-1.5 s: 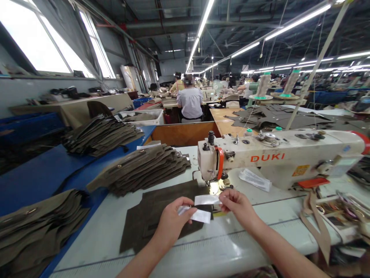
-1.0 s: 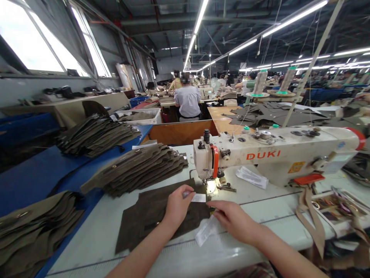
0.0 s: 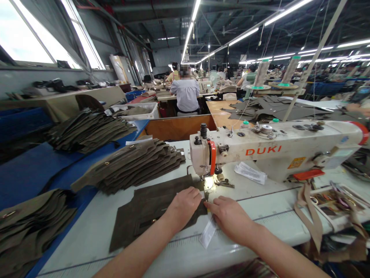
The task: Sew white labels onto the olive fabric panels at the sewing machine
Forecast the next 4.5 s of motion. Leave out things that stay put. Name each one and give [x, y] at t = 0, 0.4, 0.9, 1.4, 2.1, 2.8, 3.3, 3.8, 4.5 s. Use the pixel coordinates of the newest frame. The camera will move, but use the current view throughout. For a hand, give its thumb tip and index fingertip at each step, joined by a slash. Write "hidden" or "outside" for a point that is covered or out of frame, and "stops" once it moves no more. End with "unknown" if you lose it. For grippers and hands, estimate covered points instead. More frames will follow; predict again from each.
olive fabric panel: [153, 212] [154, 211] [154, 211] [154, 211] [158, 205] [160, 199] [160, 200] [161, 199] [147, 223]
white label: [198, 195] [199, 194] [200, 194] [193, 193] [191, 189] [193, 185] [193, 186] [192, 184] [186, 199]
white label: [209, 232] [209, 231] [209, 231] [207, 222] [204, 213] [205, 208] [205, 209] [205, 208] [215, 229]
left hand: [196, 198]/[199, 204] [196, 198]/[199, 201] [196, 197]/[200, 201] [198, 204]/[204, 198] [199, 199]/[205, 190] [200, 196]/[207, 187] [200, 196]/[206, 187] [200, 194]/[205, 186] [184, 214]/[184, 189]
right hand: [215, 212]/[206, 209] [215, 211]/[205, 207] [216, 211]/[205, 207] [214, 204]/[206, 201] [211, 196]/[205, 195] [211, 193]/[207, 194] [211, 194]/[206, 193] [211, 194]/[206, 192] [217, 205]/[208, 207]

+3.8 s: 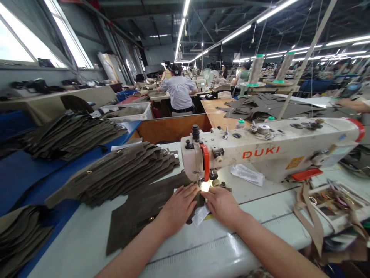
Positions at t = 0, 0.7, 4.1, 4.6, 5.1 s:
olive fabric panel: [153, 210] [129, 246] [90, 169] stops
olive fabric panel: [10, 220] [10, 220] outside outside [2, 270]
white label: [187, 190] [180, 209] hidden hidden hidden
white label: [201, 215] [213, 241] hidden hidden [213, 236]
left hand: [195, 201]/[201, 191] [178, 226]/[177, 198] outside outside [99, 220]/[107, 219]
right hand: [208, 200]/[202, 198] [214, 213]/[205, 216] unknown

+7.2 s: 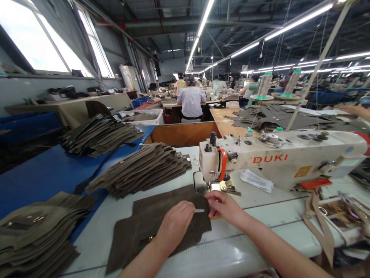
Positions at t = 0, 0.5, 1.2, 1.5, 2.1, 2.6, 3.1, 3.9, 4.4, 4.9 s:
olive fabric panel: [157, 229] [158, 228] [159, 223] [159, 221] [160, 221] [161, 220] [160, 221] [160, 222] [159, 228] [166, 218]
white label: [198, 211] [199, 213] [201, 205] [206, 209] [201, 201] [202, 201] [203, 201] [195, 202] [203, 206] [206, 200]
left hand: [193, 209]/[197, 213] [192, 212]/[200, 214] [193, 204]/[199, 206] [199, 210]/[204, 213] [197, 203]/[201, 207] [199, 205]/[203, 210] [200, 205]/[205, 208] [200, 210]/[207, 206] [203, 206]/[209, 204] [206, 198]/[209, 189]
right hand: [206, 202]/[203, 200] [211, 204]/[202, 203] [213, 233]/[203, 222] [213, 237]/[204, 223] [213, 236]/[203, 223] [213, 237]/[203, 224] [213, 237]/[202, 224] [210, 212]/[204, 208] [211, 220]/[206, 213] [212, 212]/[209, 204]

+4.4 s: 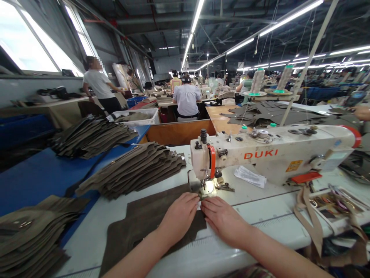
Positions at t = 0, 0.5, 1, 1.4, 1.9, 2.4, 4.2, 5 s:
olive fabric panel: [151, 228] [160, 218] [162, 212] [162, 211] [163, 206] [164, 205] [108, 161] [115, 161]
olive fabric panel: [22, 223] [22, 223] [22, 223] [22, 223] [22, 223] [22, 223] [22, 223] outside
white label: [197, 205] [199, 198] [191, 197] [191, 196] [192, 193] [192, 192] [144, 147] [143, 142]
left hand: [196, 204]/[203, 201] [200, 196]/[203, 187] [198, 202]/[204, 194] [199, 203]/[205, 195] [199, 200]/[206, 192] [199, 199]/[205, 192] [133, 152]/[130, 145] outside/[0, 257]
right hand: [204, 218]/[199, 211] [206, 210]/[203, 202] [207, 204]/[203, 199] [209, 199]/[206, 199] [209, 196]/[206, 196] [209, 195]/[206, 195] [209, 207]/[205, 211] [209, 213]/[204, 210]

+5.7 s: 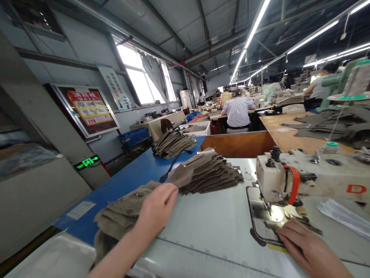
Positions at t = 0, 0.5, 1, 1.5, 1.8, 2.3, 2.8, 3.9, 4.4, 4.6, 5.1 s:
olive fabric panel: [151, 199] [219, 221] [218, 217] [219, 215] [220, 214] [220, 216] [221, 216] [219, 216] [219, 215] [220, 216] [222, 216]
white label: hidden hidden [344, 212] [339, 210] [333, 212] [256, 226] [261, 222] [252, 210] stops
left hand: [175, 195]/[178, 195] [248, 232]/[253, 227] [252, 226]/[251, 207] [254, 227]/[251, 207] [255, 226]/[254, 209] [259, 226]/[255, 216] [255, 225]/[263, 219] [257, 218]/[264, 224] [257, 219]/[266, 223] [256, 222]/[267, 224] [262, 227]/[269, 218]
right hand: [279, 237]/[274, 236] [283, 247]/[269, 236] [362, 222]/[349, 219] [369, 223]/[364, 229] [353, 225]/[348, 228] [277, 232]/[270, 221] [262, 217]/[264, 222] [277, 260]/[266, 238] [277, 259]/[265, 239] [275, 239]/[267, 231] [275, 225]/[270, 222]

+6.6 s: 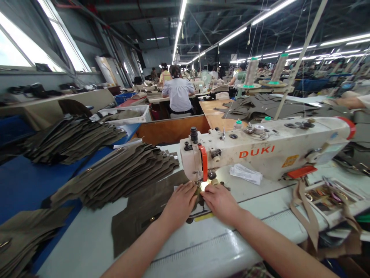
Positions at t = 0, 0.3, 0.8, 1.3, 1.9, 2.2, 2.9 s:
olive fabric panel: [154, 208] [145, 230] outside [69, 163] [84, 171] stops
olive fabric panel: [13, 237] [13, 237] [13, 237] [13, 237] outside outside [121, 239]
white label: [186, 188] [182, 199] [176, 253] [129, 143] [123, 145] stops
left hand: [194, 194]/[199, 188] [188, 212]/[195, 199] outside/[148, 265] [96, 164]/[104, 154] outside outside [160, 237]/[168, 232]
right hand: [203, 196]/[202, 198] [203, 202]/[202, 206] [203, 208]/[200, 213] [202, 209]/[200, 214] [201, 213]/[199, 214] [203, 212]/[200, 211] [205, 212]/[201, 216]

